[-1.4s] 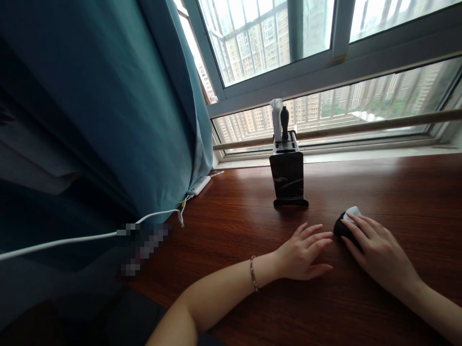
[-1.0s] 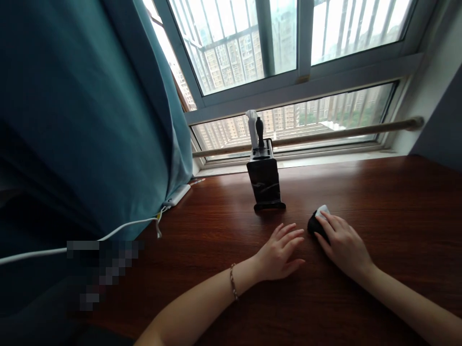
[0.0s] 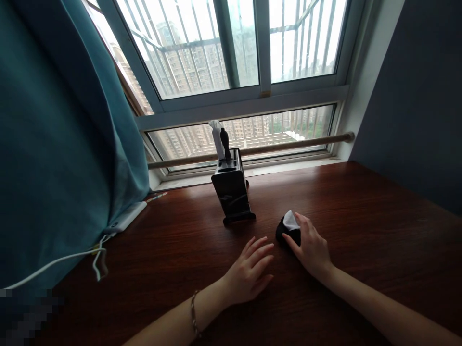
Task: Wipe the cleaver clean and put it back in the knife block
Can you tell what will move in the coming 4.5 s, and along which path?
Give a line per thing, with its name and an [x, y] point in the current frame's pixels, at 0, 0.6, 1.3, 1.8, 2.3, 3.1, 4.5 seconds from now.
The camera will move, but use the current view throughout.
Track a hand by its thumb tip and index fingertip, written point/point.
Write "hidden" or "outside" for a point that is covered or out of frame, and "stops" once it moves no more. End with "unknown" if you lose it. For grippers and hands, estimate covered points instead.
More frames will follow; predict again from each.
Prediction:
cleaver with white-wrapped handle: [217, 140] [217, 140] [217, 140] [217, 140] [217, 140] [165, 51] [270, 228]
white and black cloth: [289, 229] [291, 236] [291, 240] [291, 241] [290, 241] [290, 241] [314, 221]
left hand: [269, 278]/[275, 260] [268, 276]/[276, 260] [266, 280]/[274, 264] [207, 188]/[208, 185] [224, 143]/[224, 141] outside [229, 223]/[259, 253]
right hand: [288, 233]/[295, 214] [304, 217]/[300, 220] [298, 223]/[297, 225] [301, 220]/[297, 221] [299, 221]/[295, 222] [298, 222]/[295, 222] [314, 209]/[312, 212]

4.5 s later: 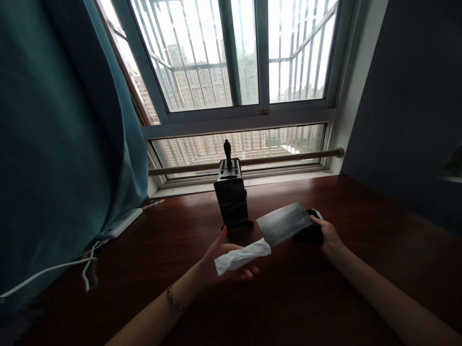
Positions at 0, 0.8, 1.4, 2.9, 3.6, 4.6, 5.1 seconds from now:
cleaver with white-wrapped handle: [269, 234] [267, 247] [263, 259] [266, 251] [259, 262] [264, 262] [266, 254]
white and black cloth: [310, 229] [322, 209] [283, 244] [316, 242] [285, 245] [283, 239] [314, 224]
left hand: [230, 228]/[258, 258] [257, 270]/[255, 274] [258, 271]/[255, 277] [257, 270]/[257, 278] stops
right hand: [310, 217]/[307, 220] [333, 204]/[327, 205] [271, 279]/[265, 250] [283, 249]/[296, 235] [271, 270]/[264, 250] [270, 254]/[262, 239] [296, 227]/[294, 217]

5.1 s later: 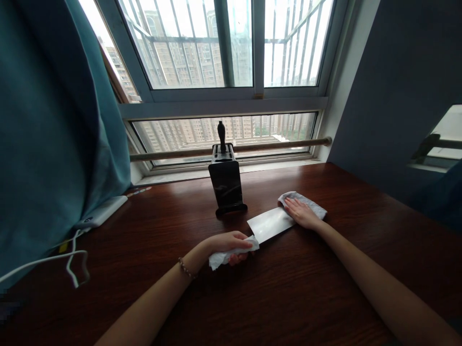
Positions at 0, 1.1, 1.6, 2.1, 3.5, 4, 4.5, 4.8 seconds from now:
cleaver with white-wrapped handle: [261, 231] [258, 231] [254, 240] [258, 232] stops
white and black cloth: [302, 205] [291, 221] [276, 228] [292, 223] [291, 219] [307, 209] [304, 208] [302, 208]
right hand: [287, 209]/[285, 200] [277, 222]/[275, 212] [268, 237]/[256, 228] [277, 223]/[276, 213] [276, 218]/[273, 208] [293, 208]/[291, 201] [291, 212]/[294, 214] [304, 229]/[303, 223]

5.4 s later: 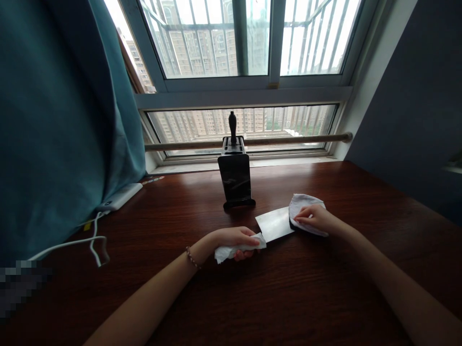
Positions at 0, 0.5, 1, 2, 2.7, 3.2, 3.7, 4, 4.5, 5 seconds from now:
white and black cloth: [307, 210] [322, 206] [320, 206] [320, 207] [326, 208] [309, 216] [314, 215] [312, 216] [311, 218] [305, 220]
right hand: [296, 220]/[296, 223] [306, 213]/[309, 219] [298, 216]/[296, 220] [296, 217]/[296, 218] [300, 214]/[300, 216] [286, 225]/[286, 227] [289, 226]/[290, 228] [288, 231]/[288, 233] [286, 232]/[286, 233] [277, 233]/[277, 237]

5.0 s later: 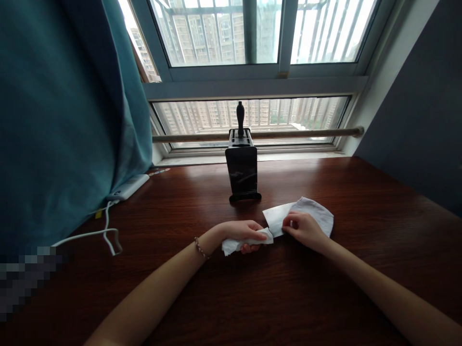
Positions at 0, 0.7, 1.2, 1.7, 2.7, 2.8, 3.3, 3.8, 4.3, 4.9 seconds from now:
cleaver with white-wrapped handle: [273, 223] [276, 224] [270, 220] [268, 222] [274, 211] [273, 206] [278, 221] [277, 222] [263, 217] [272, 222]
white and black cloth: [313, 214] [345, 211] [298, 215] [295, 215] [330, 203] [321, 203] [340, 193] [325, 197] [296, 221] [318, 217]
left hand: [268, 240]/[263, 243] [267, 238]/[265, 244] [268, 239]/[261, 244] [268, 240]/[262, 244] [262, 235]/[259, 237] [258, 229]/[257, 228] [244, 216]/[259, 209] [245, 218]/[249, 213] [247, 221]/[247, 219] [247, 220]/[248, 220]
right hand: [284, 226]/[284, 230] [310, 206]/[310, 209] [280, 234]/[267, 223] [280, 240]/[270, 228] [316, 201]/[314, 196] [319, 198]/[319, 194] [345, 187]/[340, 180] [329, 189]/[324, 185] [282, 247]/[268, 227] [288, 221]/[283, 213]

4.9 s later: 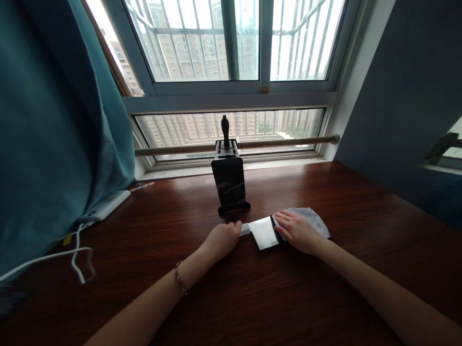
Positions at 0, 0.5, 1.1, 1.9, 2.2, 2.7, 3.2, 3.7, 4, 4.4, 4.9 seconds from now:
cleaver with white-wrapped handle: [261, 232] [263, 232] [259, 234] [265, 233] [251, 230] [260, 234] [266, 233] [261, 246] [262, 246] [260, 240] [267, 234]
white and black cloth: [303, 223] [313, 221] [289, 220] [327, 224] [280, 223] [288, 218] [312, 208] [268, 219] [266, 217] [271, 215] [305, 204]
right hand: [276, 229]/[271, 221] [281, 220]/[283, 213] [271, 237]/[263, 222] [306, 215]/[301, 215] [270, 240]/[259, 229] [274, 231]/[264, 221] [297, 208]/[289, 204] [264, 252]/[252, 235] [260, 243]/[250, 229] [262, 235]/[255, 222] [302, 211]/[296, 211]

